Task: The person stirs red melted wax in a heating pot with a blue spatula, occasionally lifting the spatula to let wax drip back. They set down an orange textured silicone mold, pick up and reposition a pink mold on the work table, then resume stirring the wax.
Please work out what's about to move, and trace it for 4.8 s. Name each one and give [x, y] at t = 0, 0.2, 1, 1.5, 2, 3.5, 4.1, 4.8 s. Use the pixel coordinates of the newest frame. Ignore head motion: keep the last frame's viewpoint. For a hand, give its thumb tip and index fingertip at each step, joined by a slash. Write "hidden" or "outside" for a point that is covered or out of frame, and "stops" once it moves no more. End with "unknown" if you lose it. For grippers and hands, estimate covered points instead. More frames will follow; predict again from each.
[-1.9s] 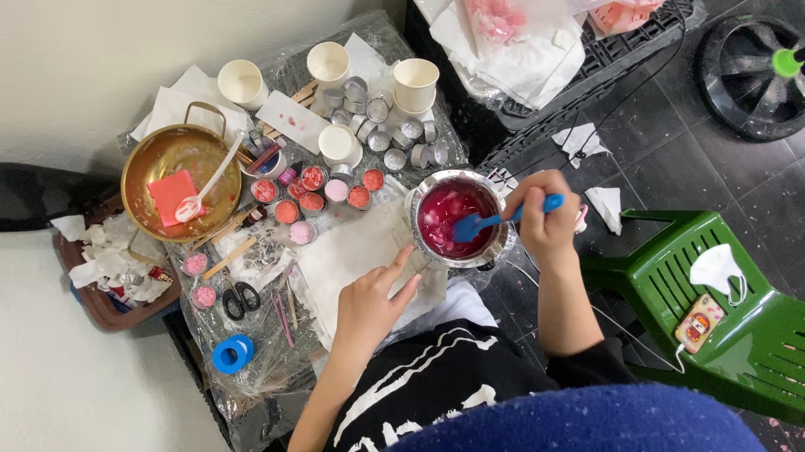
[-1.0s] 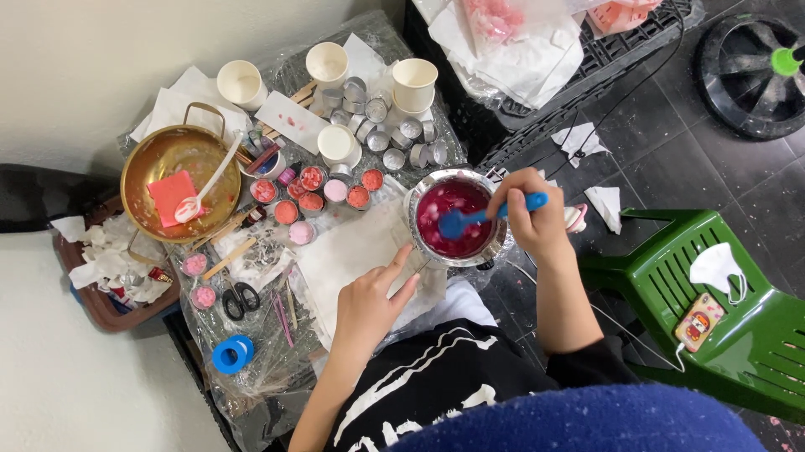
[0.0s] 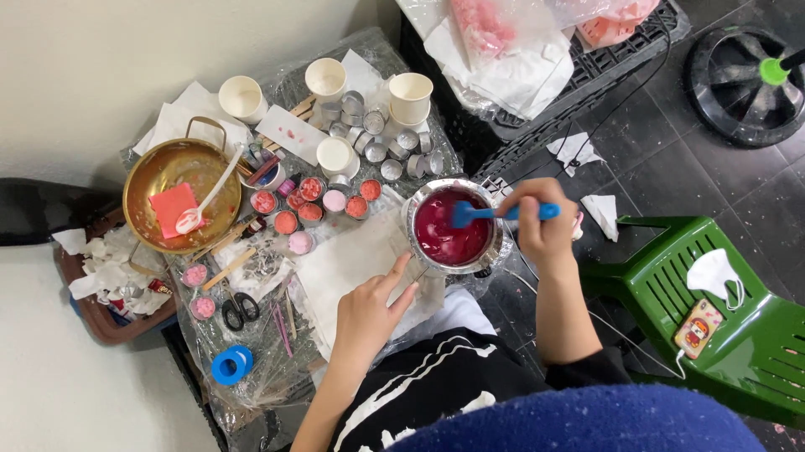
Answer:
blue spatula: [497, 213] [507, 225] [500, 226] [500, 222] [493, 218] [501, 235] [502, 239] [487, 232]
right hand: [527, 193]/[516, 194] [544, 193]/[529, 199] [531, 197]/[518, 204] [524, 194]/[518, 198] [514, 204]/[506, 204] [524, 220]/[517, 222] [525, 221]/[515, 226] [499, 228]/[497, 228]

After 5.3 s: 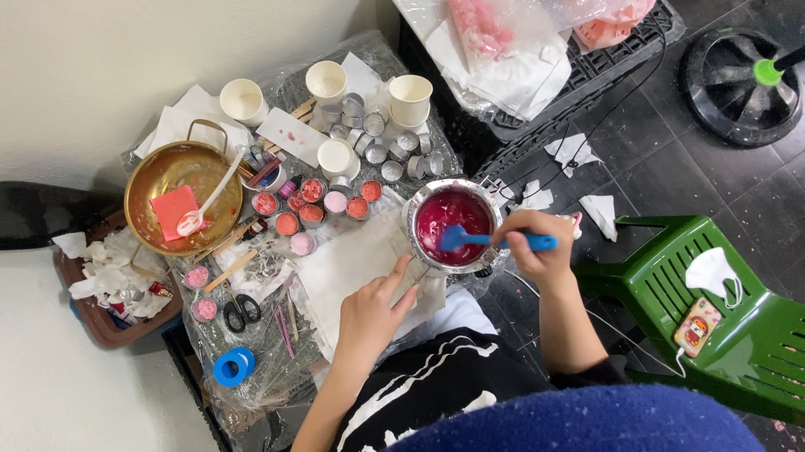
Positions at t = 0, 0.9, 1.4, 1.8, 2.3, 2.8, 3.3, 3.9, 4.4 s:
blue spatula: [491, 240] [507, 214] [487, 195] [501, 198] [494, 186] [456, 208] [489, 196] [510, 220] [478, 240]
right hand: [507, 231]/[502, 230] [511, 216]/[527, 203] [489, 197]/[500, 187] [500, 198]/[522, 180] [501, 181]/[518, 168] [464, 213]/[468, 210] [499, 200]/[502, 188] [518, 200]/[530, 196] [493, 227]/[504, 229]

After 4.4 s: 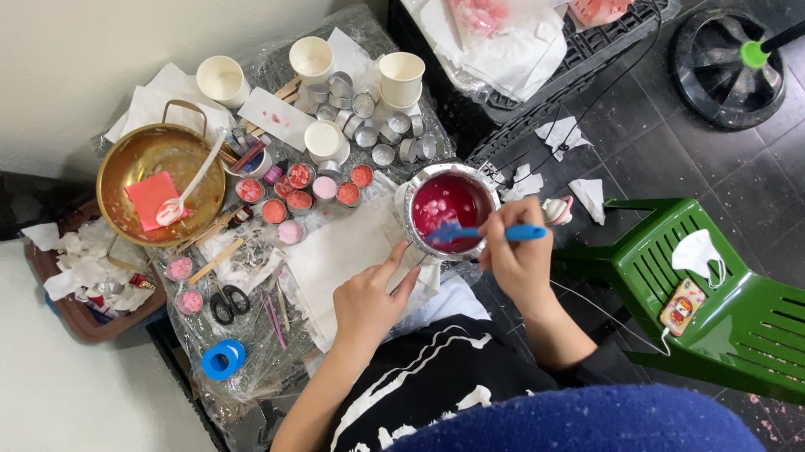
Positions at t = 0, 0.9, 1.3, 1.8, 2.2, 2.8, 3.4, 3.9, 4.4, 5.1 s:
blue spatula: [479, 232] [505, 208] [493, 208] [497, 209] [491, 200] [493, 207] [504, 201] [501, 201] [499, 205] [487, 211]
right hand: [494, 219]/[505, 221] [538, 186]/[537, 188] [527, 177]/[523, 180] [527, 179]/[525, 180] [517, 179]/[516, 182] [521, 175]/[518, 180] [533, 175]/[528, 179] [530, 172]/[525, 176] [525, 177]/[521, 179] [508, 181]/[505, 184]

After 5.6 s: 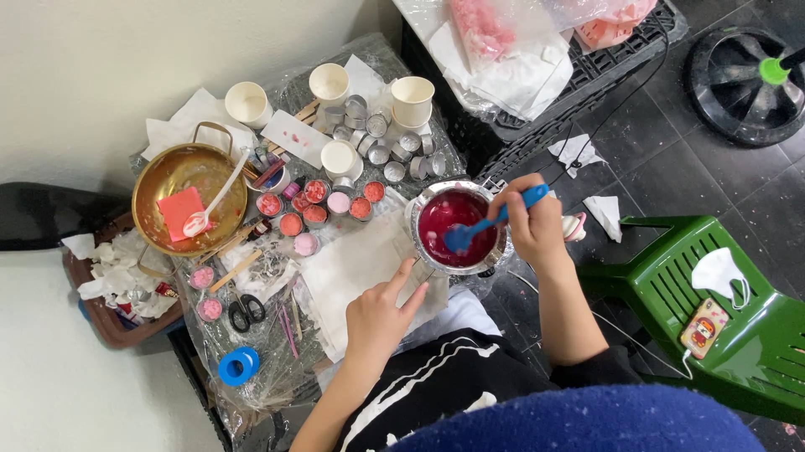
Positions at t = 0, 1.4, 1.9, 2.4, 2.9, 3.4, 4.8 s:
blue spatula: [491, 222] [501, 202] [503, 209] [506, 225] [515, 250] [519, 257] [480, 254]
right hand: [510, 191]/[508, 195] [522, 179]/[519, 182] [526, 182]/[520, 186] [545, 237]/[541, 224] [553, 291]/[553, 270] [559, 296]/[558, 274] [514, 271]/[512, 255]

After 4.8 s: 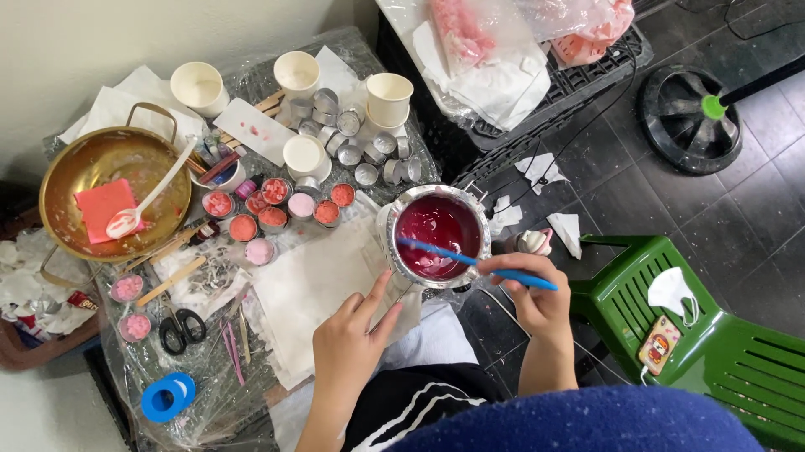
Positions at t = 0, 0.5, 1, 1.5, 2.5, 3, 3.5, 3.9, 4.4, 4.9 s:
blue spatula: [470, 261] [479, 253] [499, 249] [473, 250] [481, 266] [484, 255] [478, 250] [480, 264] [486, 257] [484, 249]
right hand: [509, 280]/[505, 262] [514, 267]/[510, 268] [541, 250]/[528, 258] [495, 258]/[485, 257] [513, 270]/[491, 266] [527, 258]/[506, 252] [517, 249]/[504, 244] [524, 263]/[505, 255] [538, 250]/[516, 247] [530, 240]/[510, 243]

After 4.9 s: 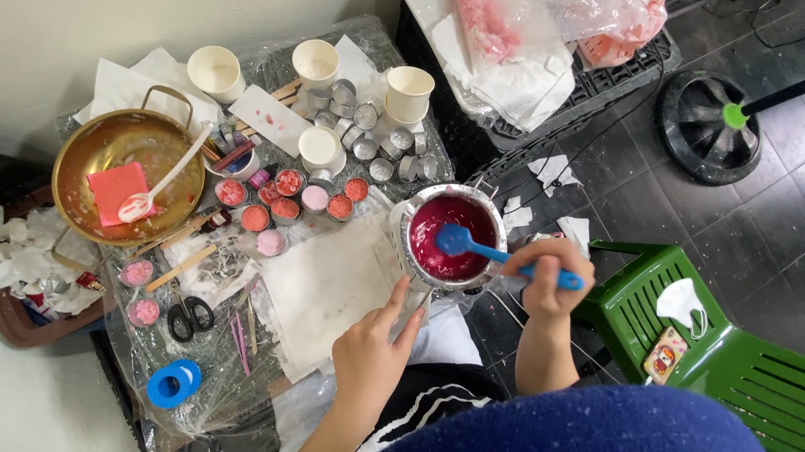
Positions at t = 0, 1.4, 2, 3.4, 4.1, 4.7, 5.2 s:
blue spatula: [501, 257] [517, 212] [471, 194] [505, 259] [494, 253] [502, 253] [495, 255]
right hand: [550, 252]/[528, 253] [529, 203]/[555, 195] [474, 185]/[486, 169] [529, 247]/[536, 248] [509, 248]/[519, 251] [527, 239]/[534, 241] [510, 248]/[525, 253]

